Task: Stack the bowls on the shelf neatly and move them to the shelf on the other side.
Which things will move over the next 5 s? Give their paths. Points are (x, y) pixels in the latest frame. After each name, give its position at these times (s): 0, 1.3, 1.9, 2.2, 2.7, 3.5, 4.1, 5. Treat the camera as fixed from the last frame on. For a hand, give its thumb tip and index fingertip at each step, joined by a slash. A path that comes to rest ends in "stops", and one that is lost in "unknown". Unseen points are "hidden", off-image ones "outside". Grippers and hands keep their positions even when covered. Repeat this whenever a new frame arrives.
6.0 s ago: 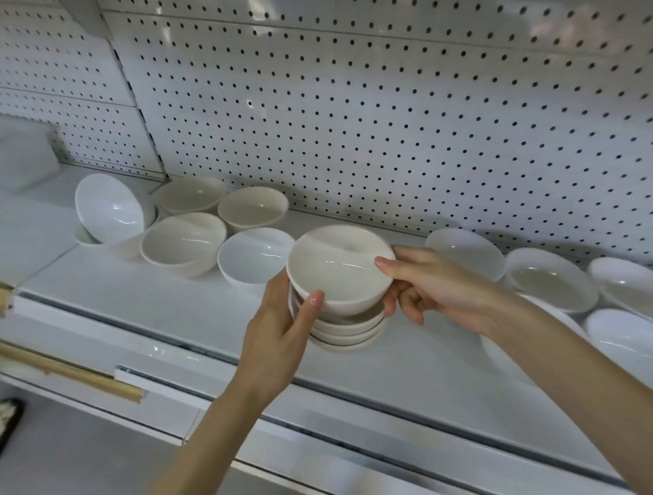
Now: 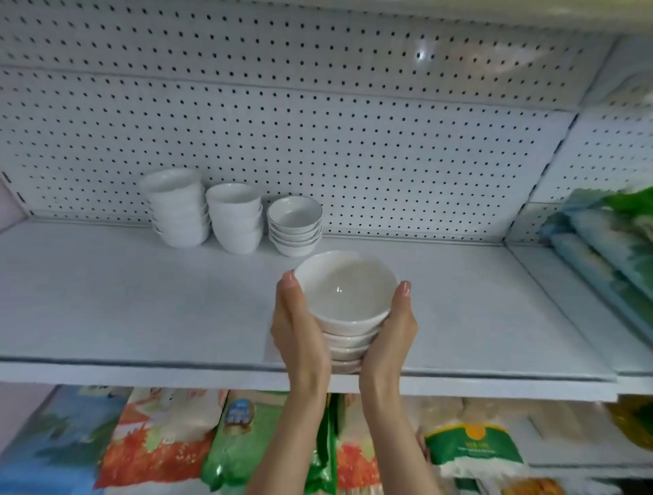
cream ceramic bowl: (345, 291) (355, 270) (360, 250) (361, 222) (359, 209) (360, 209) hidden hidden
stack of cream bowls: (345, 347) (350, 313) (356, 290) (358, 257) (356, 241) (360, 238) hidden hidden
left hand: (280, 276)/(308, 269) (300, 261)/(315, 257) (313, 255)/(325, 261) (328, 230)/(332, 234) (316, 243)/(298, 227) (283, 300)/(270, 256) unknown

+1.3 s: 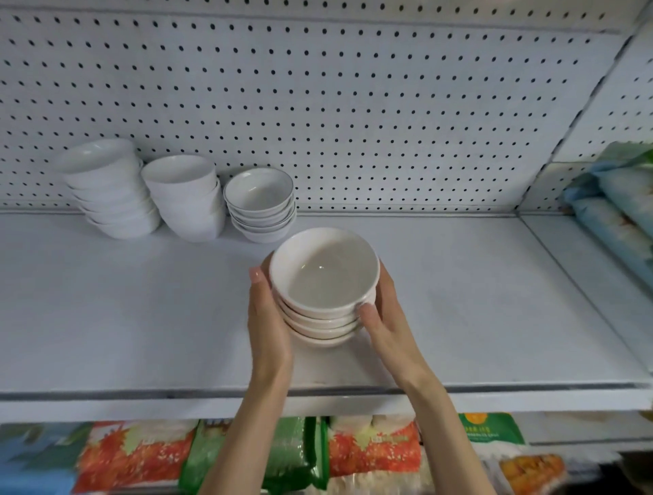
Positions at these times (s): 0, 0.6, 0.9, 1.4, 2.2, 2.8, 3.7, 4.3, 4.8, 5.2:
cream ceramic bowl: (324, 272) (334, 242) (338, 201) (338, 182) (335, 184) hidden hidden hidden hidden hidden
stack of cream bowls: (322, 325) (331, 290) (337, 244) (337, 222) (337, 222) hidden hidden hidden hidden hidden
left hand: (252, 262)/(277, 251) (269, 253)/(293, 253) (295, 214)/(305, 215) (280, 231)/(262, 209) (235, 312)/(216, 254) unknown
right hand: (348, 302)/(368, 257) (330, 307)/(360, 248) (334, 254)/(361, 210) (333, 231)/(362, 195) (341, 280)/(364, 237) unknown

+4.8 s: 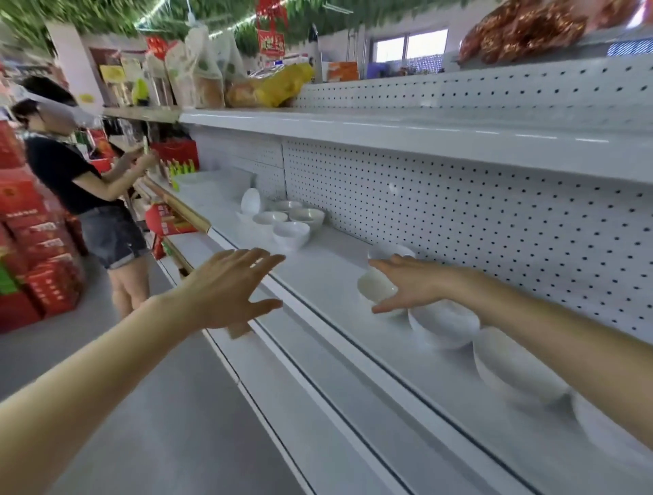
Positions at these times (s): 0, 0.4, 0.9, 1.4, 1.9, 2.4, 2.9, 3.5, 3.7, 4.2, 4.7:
white ceramic bowl: (291, 236) (291, 236) (291, 236) (290, 232) (294, 236) (280, 228) stops
white ceramic bowl: (251, 202) (251, 202) (251, 202) (251, 202) (251, 202) (251, 202) (246, 201) (244, 198) (244, 189) (258, 179) (271, 202)
left hand: (289, 301)/(287, 249) (261, 229)/(258, 204) (262, 211)/(265, 208) (257, 221)/(271, 216) (256, 229)/(269, 229) (245, 215)/(262, 213) (227, 204)/(237, 200) (230, 207)/(237, 199) (230, 191)/(235, 184) (267, 189)/(273, 179) (282, 214)/(294, 208)
right hand: (369, 308)/(368, 255) (320, 245)/(320, 215) (298, 230)/(319, 220) (297, 231)/(304, 237) (306, 242)/(309, 245) (299, 212)/(306, 218) (254, 194)/(264, 195) (263, 195)/(263, 201) (265, 188)/(264, 196) (295, 196)/(296, 194) (309, 222)/(316, 217)

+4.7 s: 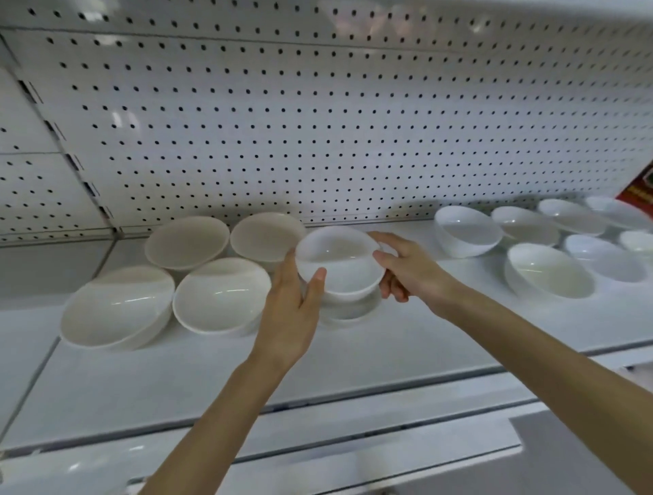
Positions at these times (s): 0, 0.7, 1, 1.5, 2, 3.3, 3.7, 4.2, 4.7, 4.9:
white ceramic bowl: (345, 308) (345, 308) (345, 308) (345, 308) (345, 308) (345, 308) (345, 308) (345, 308) (433, 305) (547, 342)
white ceramic bowl: (340, 263) (344, 277) (358, 275) (442, 250) (470, 249) (470, 249) (470, 249) (470, 249) (481, 285) outside
white ceramic bowl: (467, 231) (467, 231) (467, 231) (467, 231) (465, 229) (399, 245) (399, 249) (397, 251) (423, 256) (516, 271)
left hand: (320, 268)/(301, 239) (326, 285)/(308, 254) (334, 279)/(323, 258) (386, 257)/(368, 240) (380, 246)/(360, 226) (384, 234)/(361, 218) (388, 242)/(361, 224) (372, 234)/(355, 227) (388, 230)/(414, 237) (489, 236)/(495, 242)
right hand: (377, 249)/(363, 232) (367, 264)/(359, 249) (365, 270)/(363, 270) (457, 247)/(447, 260) (474, 231)/(462, 243) (433, 237)/(417, 230) (434, 245)/(418, 241) (443, 237)/(435, 222) (468, 260)/(447, 241) (598, 282)/(551, 256)

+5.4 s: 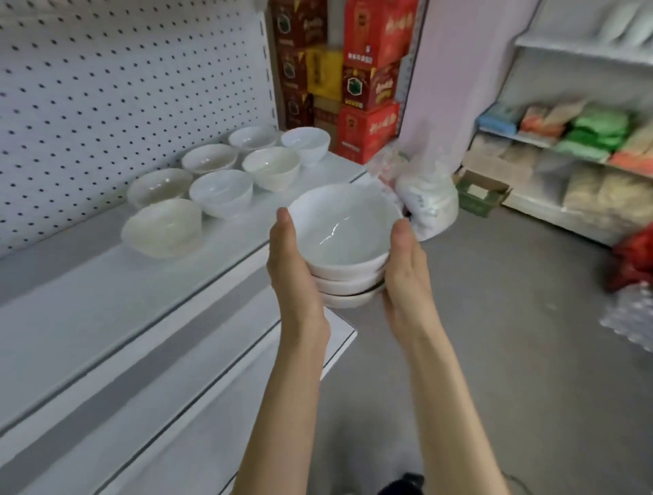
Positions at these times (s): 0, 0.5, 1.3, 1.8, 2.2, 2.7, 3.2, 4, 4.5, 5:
white ceramic bowl: (347, 298) (501, 218) (601, 110) (644, 60) (647, 36) (638, 28) (615, 27) (601, 31) stops
white ceramic bowl: (347, 284) (525, 181) (621, 79) outside outside (648, 11) (623, 13) (607, 20) stops
white ceramic bowl: (345, 231) (518, 165) (624, 73) outside outside (648, 7) (625, 9) (611, 14) stops
left hand: (290, 208)/(310, 205) (494, 139)/(484, 151) (622, 60)/(612, 67) outside/(651, 31) outside/(647, 9) outside/(629, 10) (608, 1)/(618, 9) (595, 8)/(606, 13) (596, 10)/(606, 15) (608, 4)/(599, 7)
right hand: (389, 218)/(365, 208) (566, 157)/(532, 163) outside/(630, 80) outside outside outside (639, 6)/(630, 12) (623, 13)/(618, 16) (623, 14)/(618, 17) (630, 4)/(633, 5)

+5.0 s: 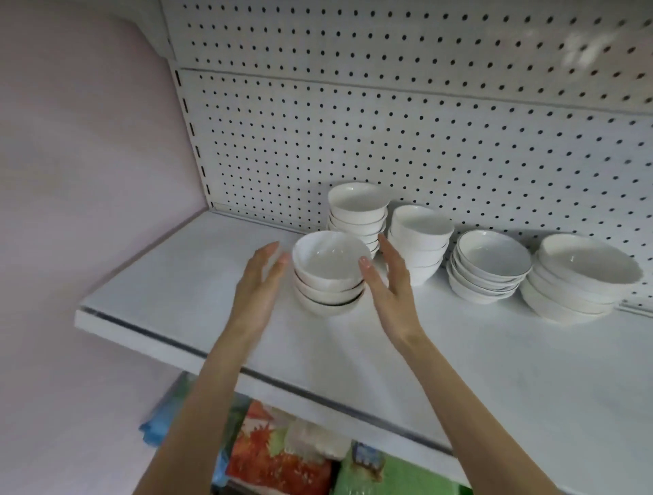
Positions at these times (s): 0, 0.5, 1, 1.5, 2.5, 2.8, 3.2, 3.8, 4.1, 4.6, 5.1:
left hand: (289, 252)/(282, 240) outside unknown
right hand: (359, 256)/(378, 232) outside unknown

